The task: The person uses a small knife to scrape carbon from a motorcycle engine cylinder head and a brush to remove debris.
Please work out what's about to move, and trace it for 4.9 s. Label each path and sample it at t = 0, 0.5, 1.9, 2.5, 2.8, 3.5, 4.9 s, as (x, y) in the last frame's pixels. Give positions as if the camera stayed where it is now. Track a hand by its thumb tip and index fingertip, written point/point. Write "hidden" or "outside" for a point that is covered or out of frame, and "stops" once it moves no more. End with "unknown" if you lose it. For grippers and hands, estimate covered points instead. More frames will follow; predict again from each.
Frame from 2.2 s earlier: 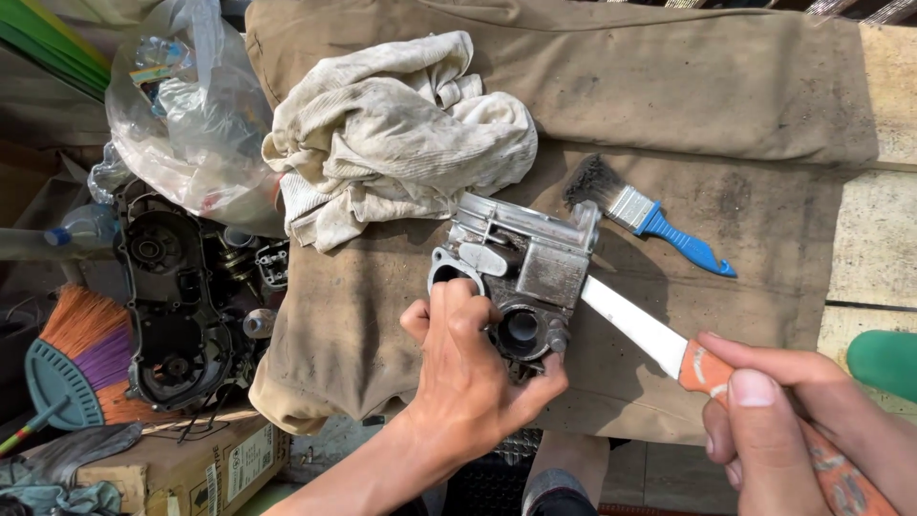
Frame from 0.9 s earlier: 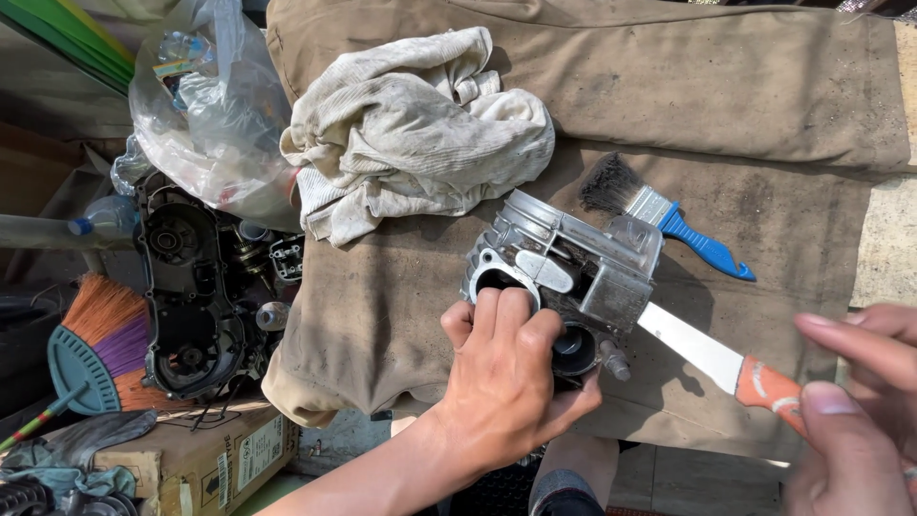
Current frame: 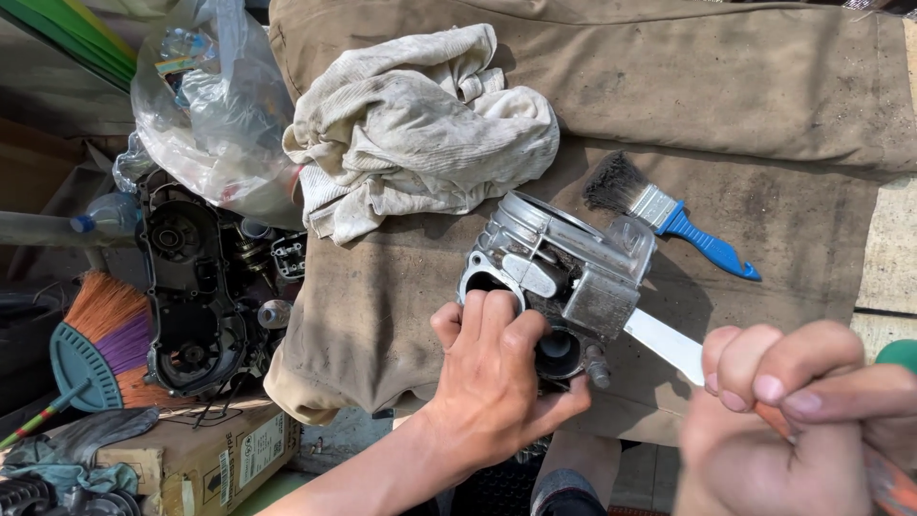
silver finned cylinder head: (556, 280) (549, 275) (564, 279) (561, 281) (553, 273) (539, 272) (569, 275)
orange-handled knife: (728, 378) (710, 365) (728, 380) (734, 386) (715, 372) (722, 377) (762, 372)
left hand: (581, 381)/(541, 322) (578, 370)/(534, 301) (590, 384)/(557, 311) (584, 379)/(551, 312) (579, 370)/(543, 305) (565, 366)/(526, 294) (588, 380)/(559, 303)
right hand: (813, 385)/(808, 417) (792, 369)/(795, 386) (840, 398)/(797, 411) (849, 408)/(830, 420) (837, 395)/(823, 390) (782, 375)/(802, 381) (736, 386)/(819, 455)

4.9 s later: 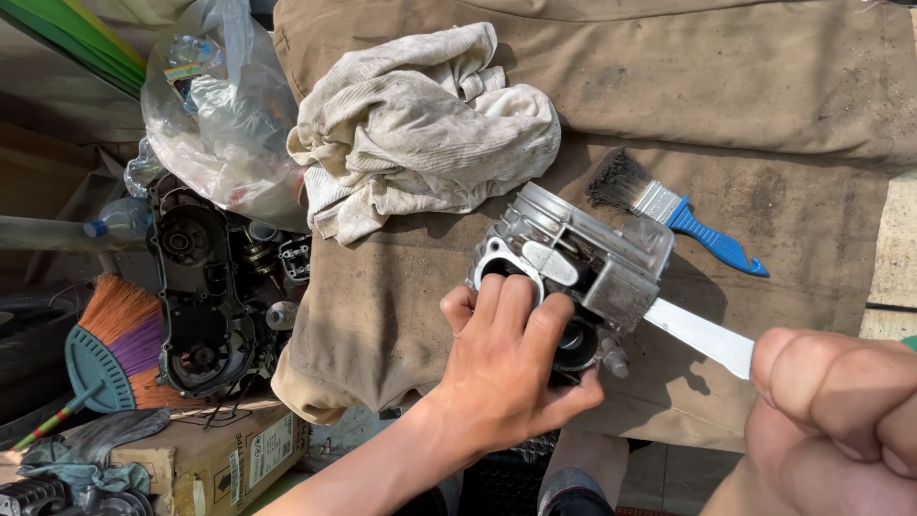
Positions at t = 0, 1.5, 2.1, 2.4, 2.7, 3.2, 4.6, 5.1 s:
orange-handled knife: (767, 365) (767, 388) (731, 357) (790, 380) (764, 367) (797, 386) (770, 353) (808, 339)
left hand: (593, 377)/(563, 300) (580, 366)/(549, 292) (587, 359)/(553, 281) (589, 364)/(560, 287) (598, 369)/(567, 291) (603, 376)/(569, 299) (594, 358)/(560, 280) (597, 362)/(568, 290)
right hand: (741, 380)/(825, 448) (814, 403)/(839, 466) (884, 374)/(789, 420) outside/(865, 437) outside/(824, 423) outside/(876, 454) outside/(857, 425) outside/(915, 393)

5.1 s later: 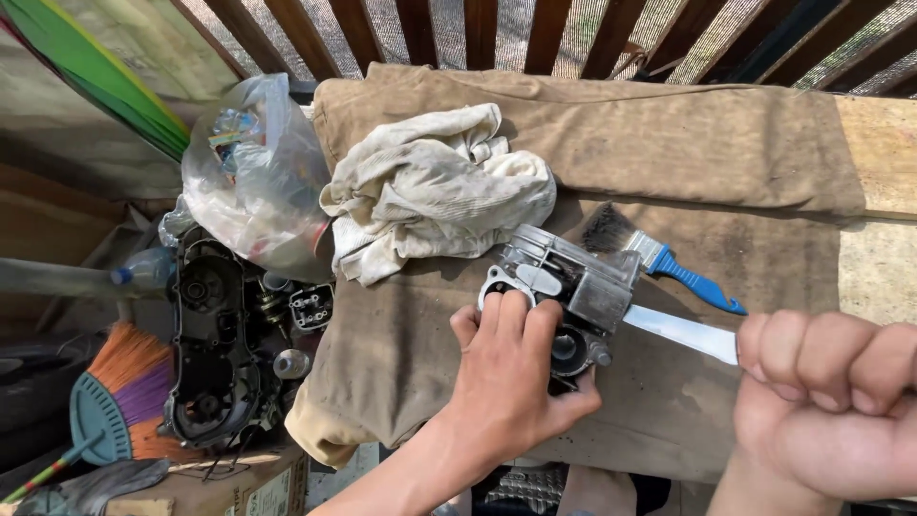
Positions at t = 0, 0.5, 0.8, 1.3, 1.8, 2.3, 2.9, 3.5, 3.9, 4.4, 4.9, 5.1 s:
silver finned cylinder head: (559, 297) (548, 298) (547, 296) (541, 293) (548, 295) (552, 295) (542, 291) (539, 288) (547, 291) (542, 288) (542, 295) (548, 293)
orange-handled knife: (754, 353) (700, 365) (715, 363) (694, 356) (726, 373) (703, 374) (721, 370) (689, 348) (694, 368) (683, 364) (704, 372) (698, 361)
left hand: (584, 380)/(556, 315) (579, 379)/(547, 308) (578, 377)/(543, 307) (575, 376)/(538, 306) (572, 380)/(541, 310) (577, 381)/(543, 307) (571, 376)/(536, 304) (568, 371)/(530, 299) (577, 373)/(542, 300) (571, 370)/(534, 298) (569, 377)/(534, 305) (576, 378)/(541, 305)
right hand: (893, 333)/(834, 391) (844, 353)/(784, 408) (864, 366)/(799, 410) (844, 356)/(772, 411) (889, 373)/(804, 424) (844, 382)/(768, 423) (868, 368)/(793, 418) (861, 354)/(766, 391) (845, 364)/(767, 415) (811, 370)/(743, 419) (838, 374)/(768, 422) (855, 374)/(766, 411)

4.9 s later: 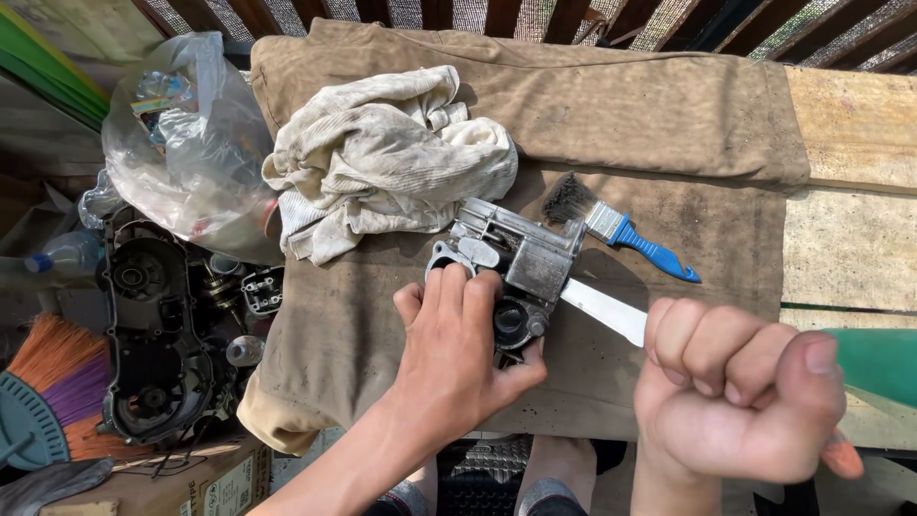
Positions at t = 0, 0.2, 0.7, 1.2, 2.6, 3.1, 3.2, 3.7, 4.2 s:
silver finned cylinder head: (506, 269) (512, 267) (519, 271) (531, 276) (518, 268) (522, 274) (515, 271) (520, 277) (525, 275)
orange-handled knife: (669, 343) (663, 331) (676, 346) (700, 346) (677, 332) (689, 346) (666, 338) (693, 357) (681, 354)
left hand: (534, 353)/(498, 280) (541, 354)/(505, 280) (543, 359)/(513, 283) (548, 371)/(524, 291) (544, 358)/(509, 281) (539, 366)/(508, 287) (547, 358)/(510, 279) (543, 366)/(511, 288) (545, 362)/(517, 285)
right hand: (801, 339)/(730, 390) (815, 338)/(727, 378) (824, 342)/(745, 396) (838, 344)/(772, 399) (817, 317)/(744, 368) (813, 344)/(760, 394) (812, 336)/(739, 383) (861, 409)/(763, 404) (801, 362)/(737, 402)

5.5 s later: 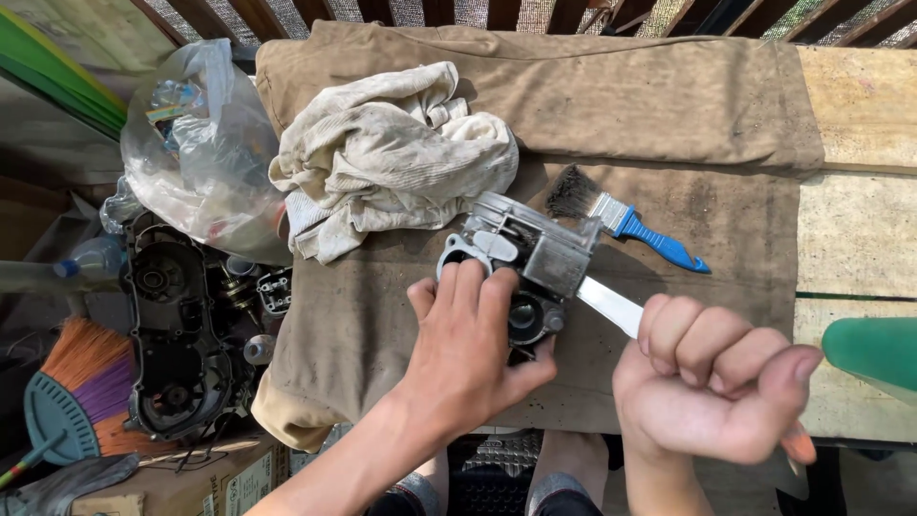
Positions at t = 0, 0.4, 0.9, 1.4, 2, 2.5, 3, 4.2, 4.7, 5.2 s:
silver finned cylinder head: (520, 262) (519, 291) (531, 298) (549, 308) (500, 254) (464, 212) (447, 195) (448, 215) (481, 258) (506, 264)
orange-handled knife: (666, 341) (704, 390) (730, 415) (737, 410) (797, 426) (753, 381) (622, 356) (572, 329) (656, 360) (680, 419)
left hand: (545, 352)/(513, 276) (547, 393)/(514, 322) (559, 409)/(542, 354) (549, 403)/(565, 366) (507, 365)/(521, 337) (469, 324)/(473, 263) (438, 300)/(434, 206) (454, 334)/(460, 255) (470, 351)/(530, 333) (518, 342)/(501, 268)
right hand: (816, 365)/(719, 392) (825, 438)/(743, 411) (789, 441)/(765, 410) (798, 427)/(771, 418) (859, 450)/(826, 456) (821, 416)/(799, 412) (614, 400)/(625, 360) (582, 372)/(588, 328) (671, 397)/(676, 367) (692, 457)/(695, 425)

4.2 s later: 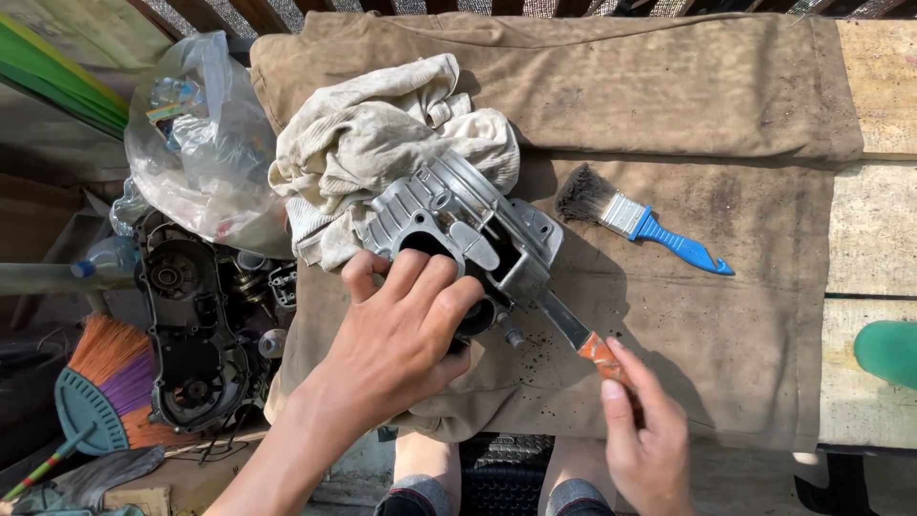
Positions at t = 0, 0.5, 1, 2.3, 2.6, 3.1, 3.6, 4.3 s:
silver finned cylinder head: (461, 244) (496, 278) (523, 295) (510, 309) (512, 309) (520, 307) (516, 307) (507, 312)
orange-handled knife: (592, 348) (680, 379) (705, 434) (604, 380) (617, 384) (597, 367) (582, 358) (585, 366)
left hand: (469, 365)/(474, 289) (486, 374)/(548, 359) (536, 373)/(518, 304) (497, 379)/(496, 269) (499, 378)/(496, 265) (500, 379)/(495, 262) (504, 363)/(491, 253) (501, 373)/(492, 271)
right hand: (602, 395)/(608, 348) (697, 419)/(702, 387) (717, 474)/(720, 441) (695, 435)/(631, 388) (684, 431)/(618, 375) (661, 425)/(607, 366) (663, 407)/(601, 353) (690, 412)/(598, 365)

